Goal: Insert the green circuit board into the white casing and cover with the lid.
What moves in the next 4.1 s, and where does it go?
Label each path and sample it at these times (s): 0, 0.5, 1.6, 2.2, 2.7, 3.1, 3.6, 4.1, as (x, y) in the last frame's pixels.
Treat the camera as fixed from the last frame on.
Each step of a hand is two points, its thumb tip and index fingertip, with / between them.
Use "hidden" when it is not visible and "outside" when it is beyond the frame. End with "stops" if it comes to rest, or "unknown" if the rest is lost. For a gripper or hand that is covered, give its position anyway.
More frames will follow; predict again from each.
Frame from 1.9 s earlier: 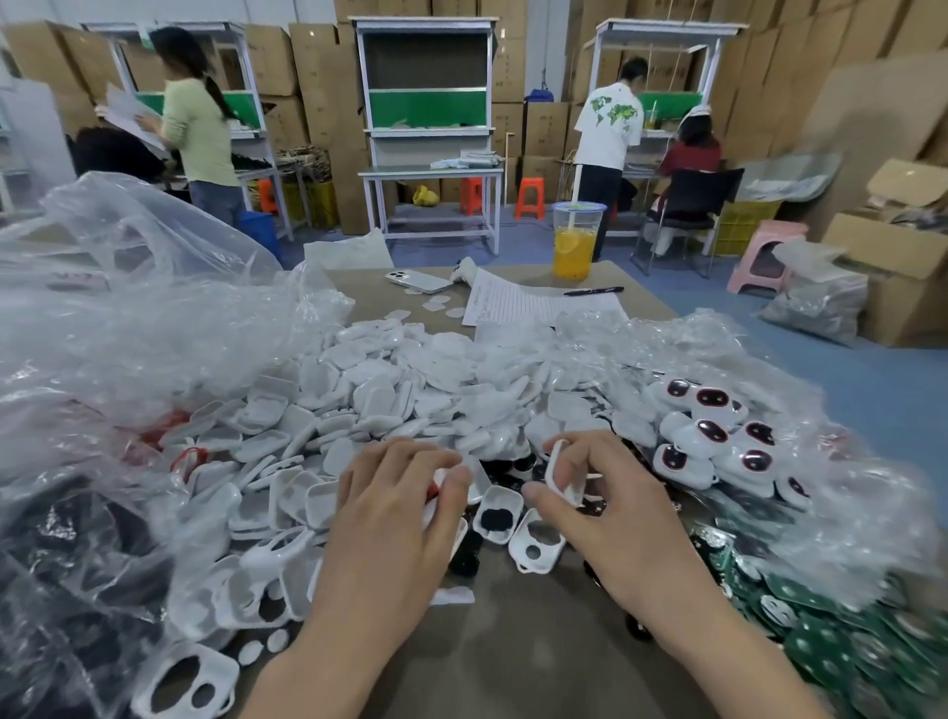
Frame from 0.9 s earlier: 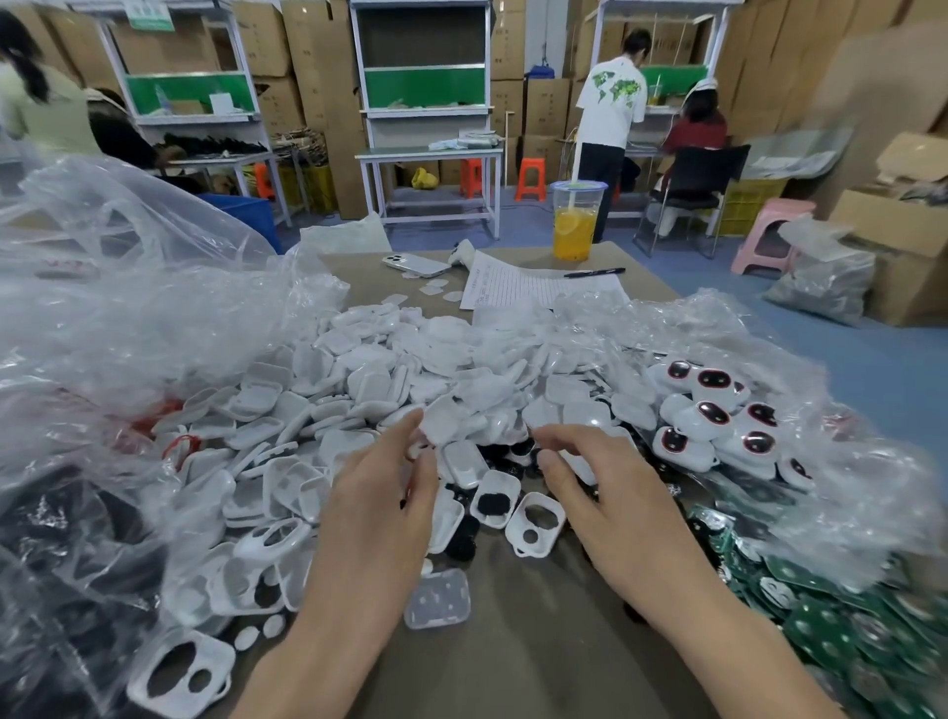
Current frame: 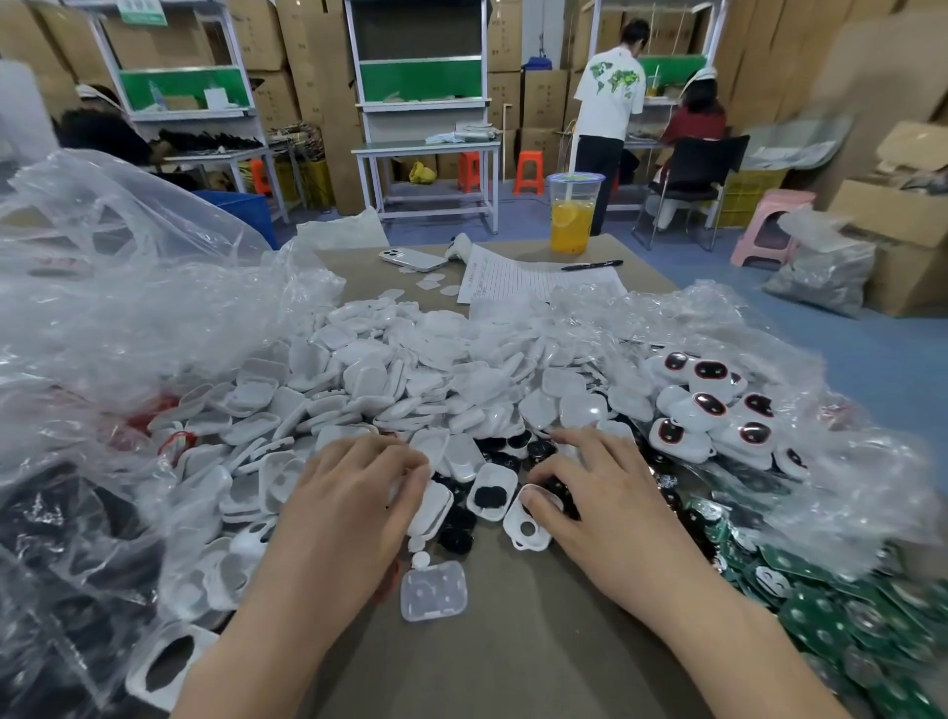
white casing with two holes: (527, 520) (528, 474) (596, 439) (582, 440) (567, 439) (568, 433) (539, 443) (513, 445)
small white round button: (421, 560) (421, 560) hidden hidden (430, 562) (487, 505) (480, 454) (479, 465)
left hand: (420, 477)/(424, 470) (391, 459)/(392, 435) (488, 519)/(487, 495) (446, 552)/(408, 584) (432, 564)/(448, 562) (488, 507)/(494, 505) (478, 453)/(480, 444) (474, 457)/(479, 451)
right hand: (525, 483)/(524, 478) (537, 444)/(540, 453) (574, 415)/(574, 390) (551, 430)/(558, 392) (546, 446)/(550, 397) (541, 434)/(556, 400) (532, 438)/(552, 390) (503, 457)/(504, 417)

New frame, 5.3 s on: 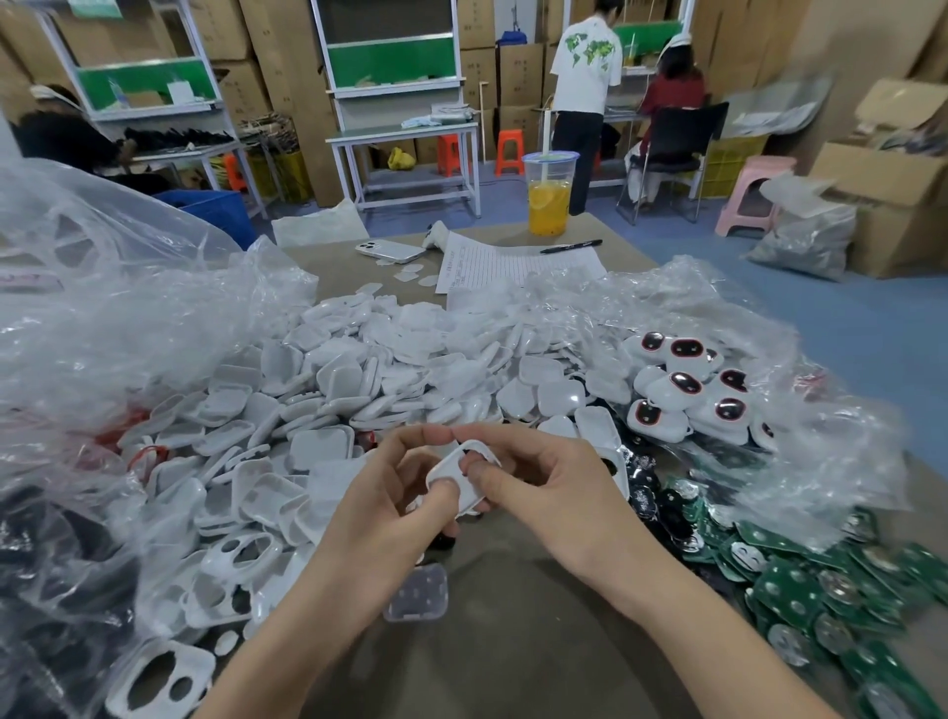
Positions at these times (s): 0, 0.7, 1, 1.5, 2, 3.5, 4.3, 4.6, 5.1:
white casing with two holes: (462, 476) (465, 473) (465, 487) (471, 460) (490, 466) (487, 481) (539, 441) (532, 462) (507, 482)
red oval ring: hidden hidden hidden hidden hidden hidden (404, 464) (408, 441) (461, 466)
left hand: (449, 481)/(459, 446) (451, 475)/(457, 426) (457, 490)/(477, 440) (460, 467)/(453, 466) (452, 461)/(475, 471) (471, 488)/(482, 463) (393, 486)/(394, 460) (415, 460)/(413, 454) (464, 475)/(466, 463)
right hand: (462, 459)/(442, 434) (465, 457)/(451, 428) (463, 467)/(443, 441) (467, 460)/(457, 423) (471, 465)/(474, 437) (477, 476)/(469, 450) (537, 437)/(519, 396) (516, 422)/(501, 416) (472, 443)/(455, 460)

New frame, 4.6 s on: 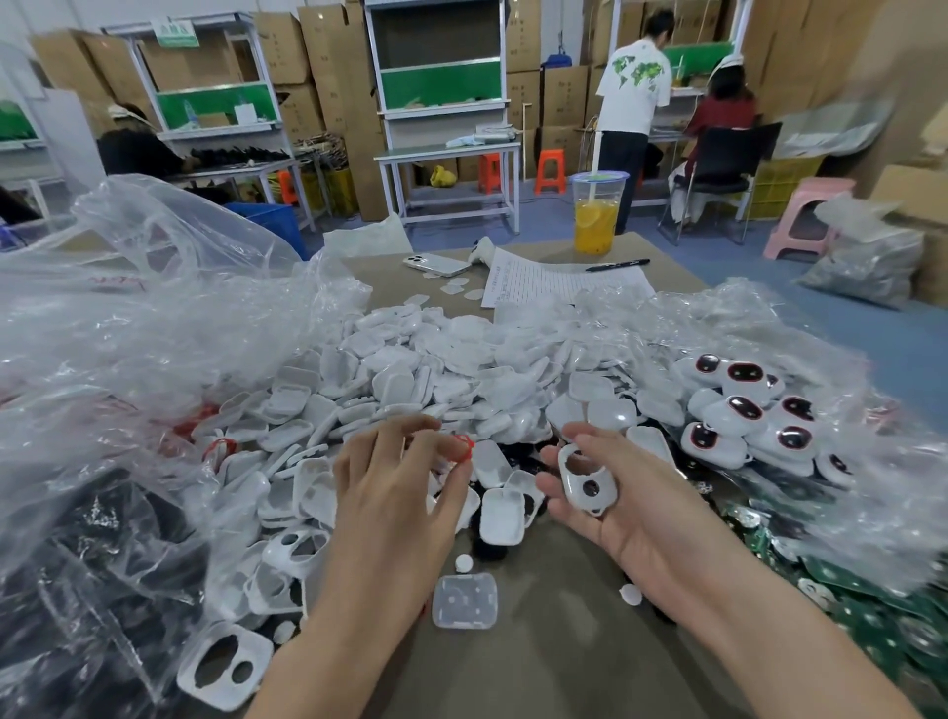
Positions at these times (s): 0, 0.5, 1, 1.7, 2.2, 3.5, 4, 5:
white casing with two holes: (587, 479) (564, 497) (571, 480) (571, 480) (571, 484) (571, 486) (581, 488) (568, 473)
red oval ring: (462, 449) (517, 478) (511, 473) (517, 463) (517, 468) (516, 484) (526, 482) (437, 427)
red oval ring: hidden (505, 485) (503, 480) (447, 498) (448, 507) hidden (458, 515) hidden
left hand: (469, 469)/(467, 463) (519, 487)/(522, 474) (517, 493)/(521, 459) (506, 468)/(512, 459) (507, 467)/(514, 463) (511, 477)/(521, 488) (534, 500)/(538, 465) (436, 421)/(469, 432)
right hand: (571, 437)/(555, 430) (528, 456)/(512, 471) (526, 459)/(520, 461) (526, 464)/(519, 450) (527, 469)/(520, 467) (525, 478)/(523, 478) (541, 458)/(532, 474) (550, 458)/(534, 432)

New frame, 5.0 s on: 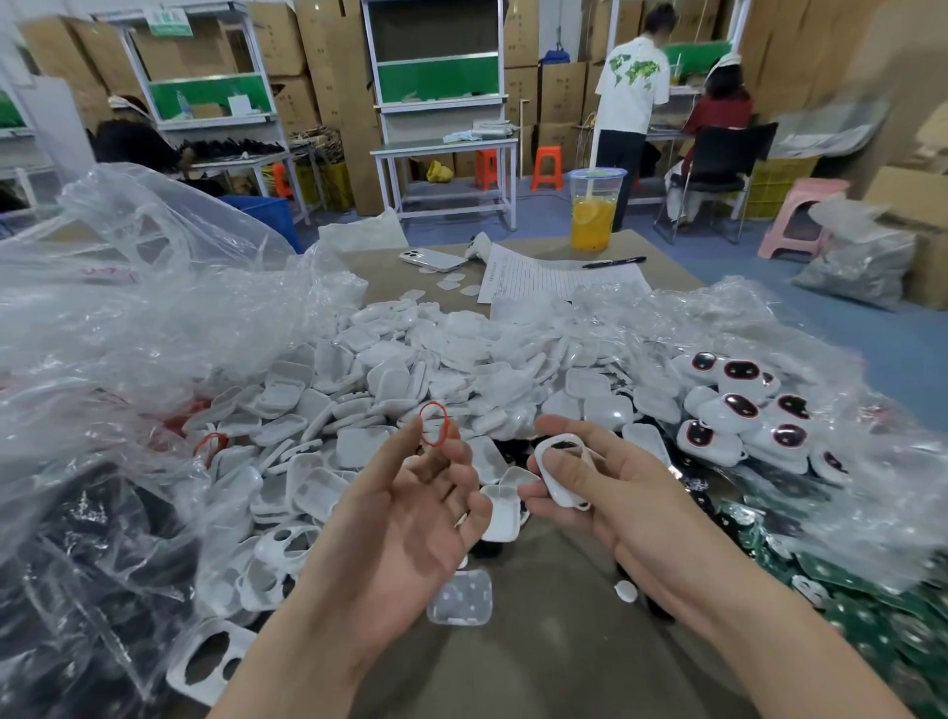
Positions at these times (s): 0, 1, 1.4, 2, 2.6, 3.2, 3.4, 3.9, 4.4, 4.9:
white casing with two holes: (564, 470) (525, 467) (515, 469) (518, 466) (517, 465) (518, 467) (519, 469) (516, 471) (514, 477) (506, 480)
red oval ring: (432, 422) (513, 462) (510, 464) (510, 460) (509, 458) (512, 460) (512, 460) (513, 456) (511, 463) (505, 467)
left hand: (431, 416)/(465, 428) (525, 481)/(513, 465) (516, 485)/(507, 472) (518, 479)/(512, 469) (524, 475)/(502, 474) (524, 477)/(507, 469) (520, 476)/(510, 467) (495, 464)/(504, 446) (504, 473)/(503, 461) (497, 470)/(503, 442)
right hand: (546, 454)/(531, 428) (531, 459)/(504, 424) (532, 469)/(505, 439) (533, 462)/(507, 431) (533, 457)/(501, 431) (532, 463)/(506, 433) (534, 461)/(504, 434) (531, 461)/(500, 439) (529, 471)/(501, 447) (525, 473)/(498, 451)

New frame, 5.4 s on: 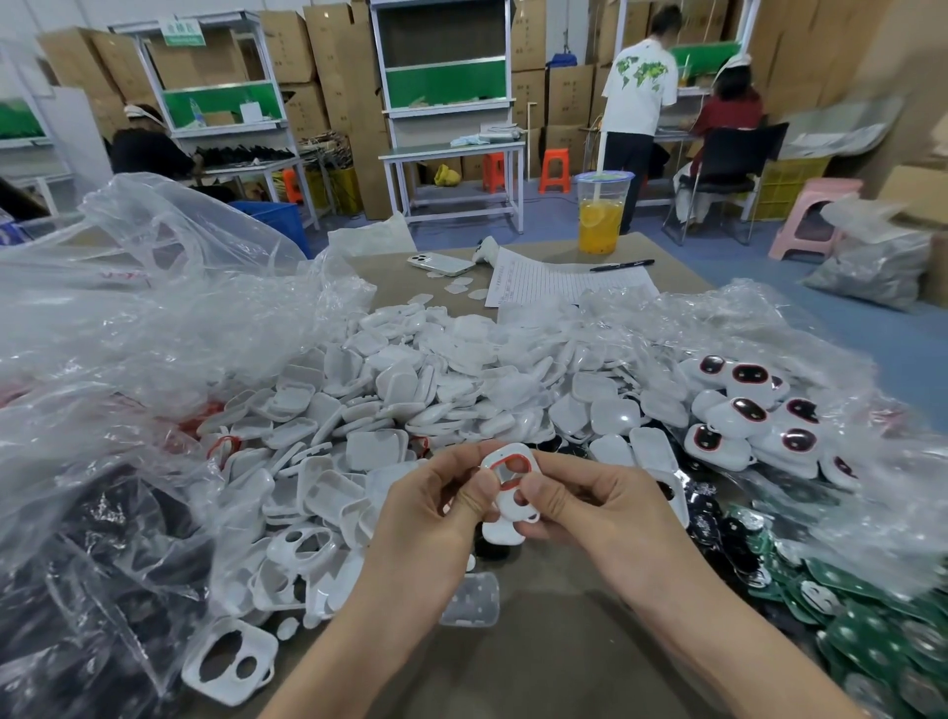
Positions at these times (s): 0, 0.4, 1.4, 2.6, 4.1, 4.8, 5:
white casing with two holes: (511, 482) (510, 482) (512, 487) (595, 431) (644, 433) (591, 475) (603, 465)
red oval ring: (510, 471) (507, 473) (510, 472) (601, 419) hidden hidden hidden
left hand: (491, 469)/(507, 454) (486, 470)/(507, 457) (505, 457)/(508, 462) (486, 548)/(479, 558) (659, 587)/(630, 559) (529, 475)/(538, 464) (547, 481)/(543, 454)
right hand: (520, 474)/(500, 447) (517, 476)/(497, 446) (513, 479)/(494, 449) (591, 427)/(576, 423) (627, 398)/(616, 387) (549, 439)/(524, 437) (553, 444)/(539, 428)

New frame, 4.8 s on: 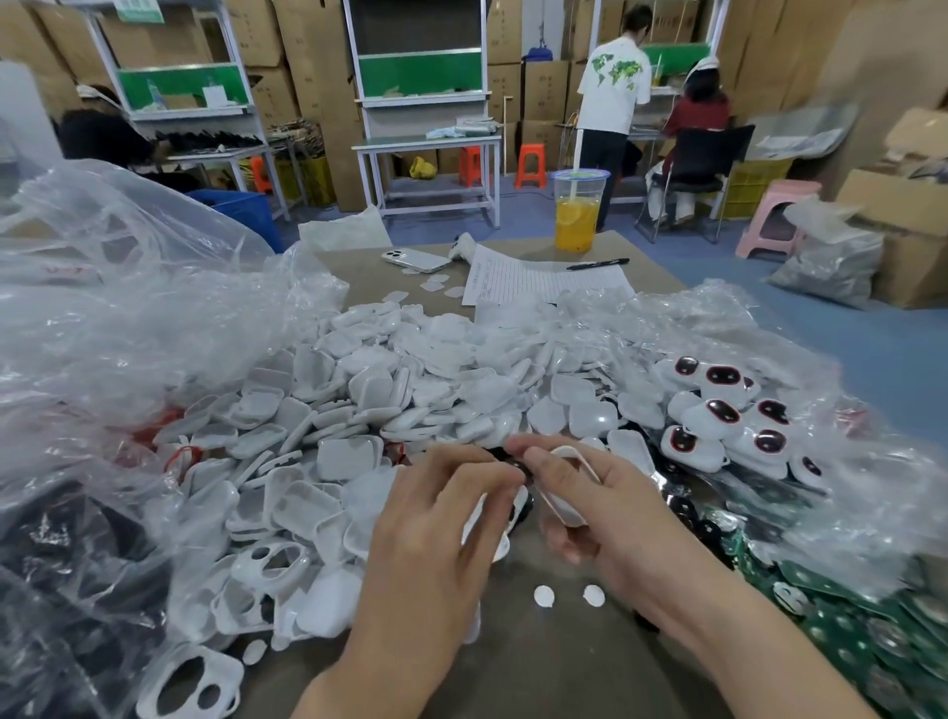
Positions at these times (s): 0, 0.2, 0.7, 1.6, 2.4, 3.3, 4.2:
white casing with two holes: (570, 483) (582, 474) (582, 477) (538, 469) (515, 470) (527, 478) (582, 443)
red oval ring: hidden hidden hidden (528, 461) (501, 458) (517, 466) (584, 429)
black oval lens: (514, 463) (523, 465) (516, 459) (477, 455) (501, 460) (517, 466) (584, 429)
left hand: (508, 485)/(517, 473) (527, 492)/(523, 464) (506, 475)/(519, 449) (480, 455)/(478, 453) (496, 455)/(483, 451) (489, 461)/(513, 442) (573, 592)/(556, 580)
right hand: (528, 448)/(503, 444) (532, 453)/(518, 435) (536, 463)/(512, 441) (521, 476)/(513, 431) (507, 467)/(492, 437) (511, 467)/(514, 453) (576, 424)/(587, 420)

